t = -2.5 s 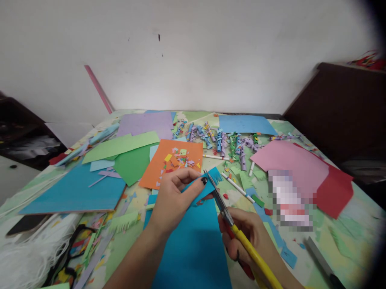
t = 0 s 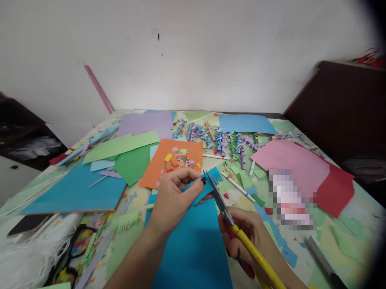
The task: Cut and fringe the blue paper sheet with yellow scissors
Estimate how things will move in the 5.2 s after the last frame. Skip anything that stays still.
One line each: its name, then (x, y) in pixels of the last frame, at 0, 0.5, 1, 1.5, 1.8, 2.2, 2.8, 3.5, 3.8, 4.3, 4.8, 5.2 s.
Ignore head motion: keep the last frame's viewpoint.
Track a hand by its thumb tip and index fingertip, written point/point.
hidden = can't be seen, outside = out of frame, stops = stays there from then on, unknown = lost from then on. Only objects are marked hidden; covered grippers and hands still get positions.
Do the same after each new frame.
right hand: (218, 248)/(225, 238) (219, 252)/(227, 239) (247, 259)/(224, 241) (230, 251)/(225, 239) (231, 253)/(226, 239) (218, 251)/(227, 239) (239, 255)/(224, 239) (230, 247)/(225, 240) (220, 250)/(226, 238) (221, 252)/(226, 239) (246, 255)/(220, 237) (227, 249)/(223, 238)

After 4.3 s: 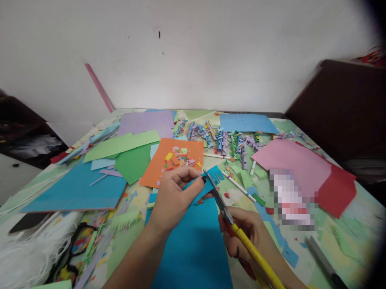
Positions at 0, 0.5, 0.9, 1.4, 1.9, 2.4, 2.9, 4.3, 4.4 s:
yellow-handled scissors: (234, 227) (236, 229) (235, 228) (234, 227) (234, 227) (236, 228) (234, 227) (241, 231) (241, 232)
right hand: (222, 252)/(227, 239) (248, 255)/(221, 237) (229, 249)/(224, 238) (219, 250)/(227, 239) (226, 254)/(226, 238) (241, 260)/(222, 239) (218, 248)/(226, 237) (247, 260)/(227, 240) (248, 263)/(227, 242)

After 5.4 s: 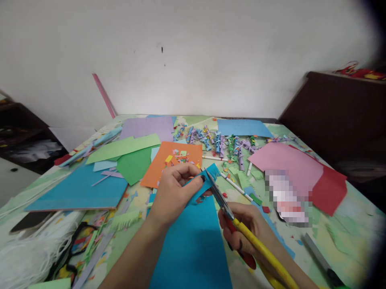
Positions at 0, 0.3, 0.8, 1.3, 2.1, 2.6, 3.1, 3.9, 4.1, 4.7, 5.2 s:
right hand: (228, 248)/(230, 236) (221, 245)/(231, 236) (224, 241)/(227, 234) (239, 247)/(221, 232) (240, 246)/(221, 233) (221, 248)/(225, 236) (217, 246)/(226, 235) (242, 246)/(221, 233) (239, 249)/(219, 234) (220, 249)/(226, 236) (214, 247)/(226, 236)

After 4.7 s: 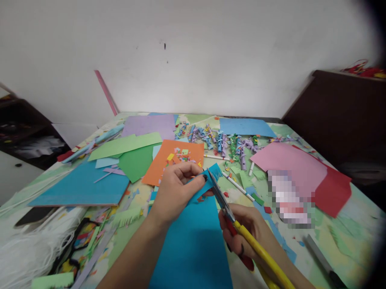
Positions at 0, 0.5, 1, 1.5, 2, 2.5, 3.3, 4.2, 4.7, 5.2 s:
right hand: (223, 249)/(228, 236) (217, 246)/(228, 235) (221, 242)/(228, 234) (245, 246)/(225, 233) (240, 247)/(225, 232) (232, 247)/(225, 232) (219, 242)/(231, 233) (231, 246)/(223, 230) (218, 244)/(230, 234) (219, 242)/(232, 234)

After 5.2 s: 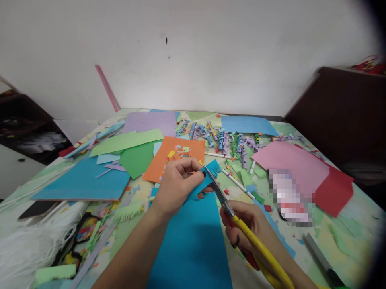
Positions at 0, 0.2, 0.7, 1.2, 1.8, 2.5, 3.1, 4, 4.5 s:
right hand: (219, 238)/(232, 232) (223, 237)/(231, 232) (240, 244)/(225, 230) (225, 237)/(228, 230) (218, 237)/(230, 231) (231, 242)/(226, 230) (218, 240)/(229, 231) stops

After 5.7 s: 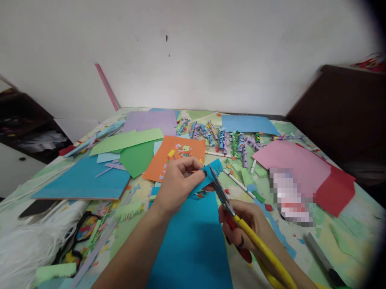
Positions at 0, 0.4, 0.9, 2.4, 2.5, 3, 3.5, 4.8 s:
right hand: (235, 240)/(223, 226) (219, 236)/(225, 227) (217, 237)/(228, 228) (237, 240)/(223, 229) (237, 241)/(224, 228) (223, 241)/(227, 229) (215, 238)/(229, 230) (238, 243)/(223, 228)

